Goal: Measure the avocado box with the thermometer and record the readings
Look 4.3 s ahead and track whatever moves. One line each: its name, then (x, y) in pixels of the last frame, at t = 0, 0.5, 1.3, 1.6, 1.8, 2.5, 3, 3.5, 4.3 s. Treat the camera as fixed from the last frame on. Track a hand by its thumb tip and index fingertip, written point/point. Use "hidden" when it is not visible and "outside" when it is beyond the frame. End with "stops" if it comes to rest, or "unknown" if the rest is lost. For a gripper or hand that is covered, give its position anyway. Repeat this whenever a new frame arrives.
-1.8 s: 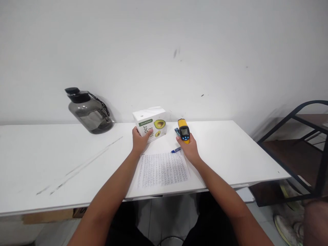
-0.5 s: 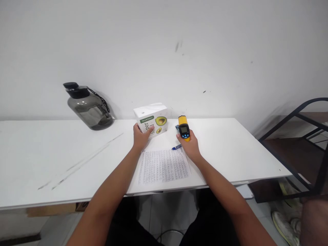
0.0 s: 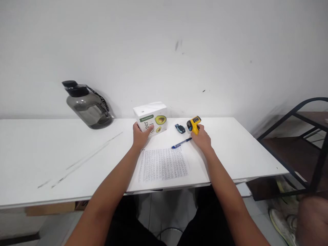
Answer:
yellow infrared thermometer: (194, 125) (198, 128) (200, 131) stops
blue pen: (181, 143) (181, 143) (199, 143) (192, 141) (191, 142) (190, 141) (191, 142) (191, 141) (188, 143)
left hand: (153, 126)/(142, 123) (153, 126)/(137, 119) (177, 152)/(181, 145) stops
right hand: (193, 132)/(197, 126) (197, 134)/(199, 128) (188, 139)/(185, 143) (183, 141)/(185, 149) (183, 143)/(185, 150) (184, 142)/(187, 150) (184, 142)/(185, 149) (185, 142)/(186, 149) (185, 140)/(184, 138)

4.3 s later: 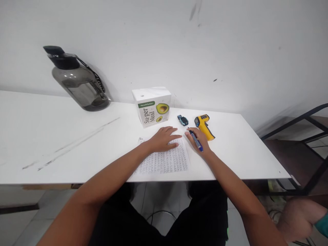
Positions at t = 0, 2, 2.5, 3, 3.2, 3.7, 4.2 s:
white avocado box: (152, 107) (162, 112) (168, 115) (172, 113) (174, 113) stops
yellow infrared thermometer: (204, 126) hidden (194, 131) (190, 135) stops
blue pen: (195, 139) (185, 145) stops
left hand: (178, 145)/(182, 137) (159, 114)/(150, 110) (165, 120)/(152, 114) (170, 127)/(154, 115) (172, 128)/(155, 115) stops

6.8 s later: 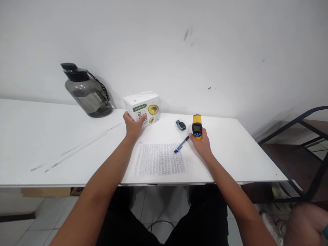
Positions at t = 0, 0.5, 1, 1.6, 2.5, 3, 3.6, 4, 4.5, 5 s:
yellow infrared thermometer: (197, 126) (197, 127) (197, 127) (199, 126) (199, 128) (202, 132) stops
blue pen: (181, 144) (181, 144) (181, 144) (181, 144) (181, 144) (179, 139) (197, 142) (192, 143) stops
right hand: (191, 134)/(196, 129) (190, 134)/(195, 129) (190, 133)/(195, 128) (193, 135)/(200, 127) (199, 135)/(203, 128) (187, 139)/(184, 138) (189, 136)/(186, 135) (182, 141)/(182, 148) stops

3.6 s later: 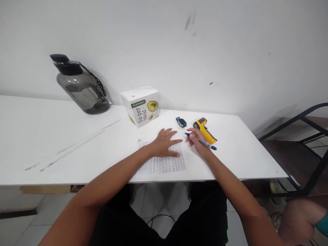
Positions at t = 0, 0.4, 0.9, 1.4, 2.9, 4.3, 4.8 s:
white avocado box: (141, 106) (141, 106) (141, 106) (141, 106) (141, 106) (143, 106) (148, 105)
blue pen: (201, 141) (196, 141) (194, 141) (194, 141) (192, 141) (169, 142) (171, 144)
right hand: (190, 134)/(187, 132) (182, 139)/(182, 145) (182, 139)/(182, 146) (183, 139)/(183, 146) (184, 138)/(185, 146) (185, 136)/(182, 133) (197, 132)/(208, 124)

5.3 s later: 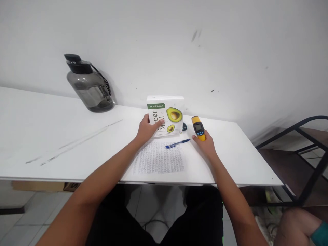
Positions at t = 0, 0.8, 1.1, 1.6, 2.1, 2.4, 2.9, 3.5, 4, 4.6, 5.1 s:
white avocado box: (165, 116) (172, 116) (173, 115) (174, 115) (174, 116) (175, 116) (166, 115) (162, 114) stops
yellow infrared thermometer: (198, 128) (187, 134) (187, 134) (187, 136) (187, 137) (186, 137) (197, 129) (201, 128) (204, 129) (204, 134) (204, 134)
blue pen: (177, 143) (177, 143) (177, 143) (177, 143) (177, 143) (177, 143) (177, 143) (177, 143) (177, 143) (177, 144) (191, 140)
left hand: (163, 120)/(156, 116) (168, 128)/(157, 116) (168, 128)/(156, 115) (169, 130)/(157, 115) (169, 131)/(157, 116) (169, 131)/(157, 115) (164, 124)/(152, 115) (162, 123)/(149, 116) (162, 123)/(149, 116) (160, 121)/(141, 106) (179, 150)/(180, 144)
right hand: (193, 136)/(197, 131) (186, 145)/(187, 134) (186, 145)/(187, 135) (184, 146)/(187, 136) (184, 146)/(186, 137) (184, 146)/(186, 137) (190, 136)/(195, 130) (194, 133)/(199, 130) (202, 136)/(208, 130) (188, 141)/(185, 137) (188, 139)/(190, 137)

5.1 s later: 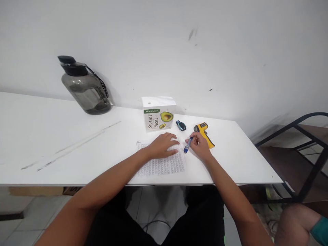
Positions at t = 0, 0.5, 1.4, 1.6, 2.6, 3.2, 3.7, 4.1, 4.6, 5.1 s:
blue pen: (189, 143) (194, 145) (193, 145) (193, 146) (194, 145) (197, 143) (187, 147) (176, 144) (173, 145) (173, 145)
left hand: (178, 151)/(179, 144) (179, 155)/(182, 143) (179, 156)/(182, 143) (179, 156)/(182, 143) (179, 156)/(182, 143) (178, 156)/(182, 143) (172, 137)/(177, 131) (161, 124)/(147, 109) (158, 123)/(146, 117) (157, 123)/(148, 120)
right hand: (187, 139)/(189, 137) (182, 142)/(186, 150) (182, 143)/(185, 151) (182, 144)/(187, 151) (183, 143)/(189, 150) (184, 142)/(186, 149) (186, 140)/(185, 134) (185, 140)/(183, 135) (198, 135)/(204, 130) (195, 135)/(201, 132)

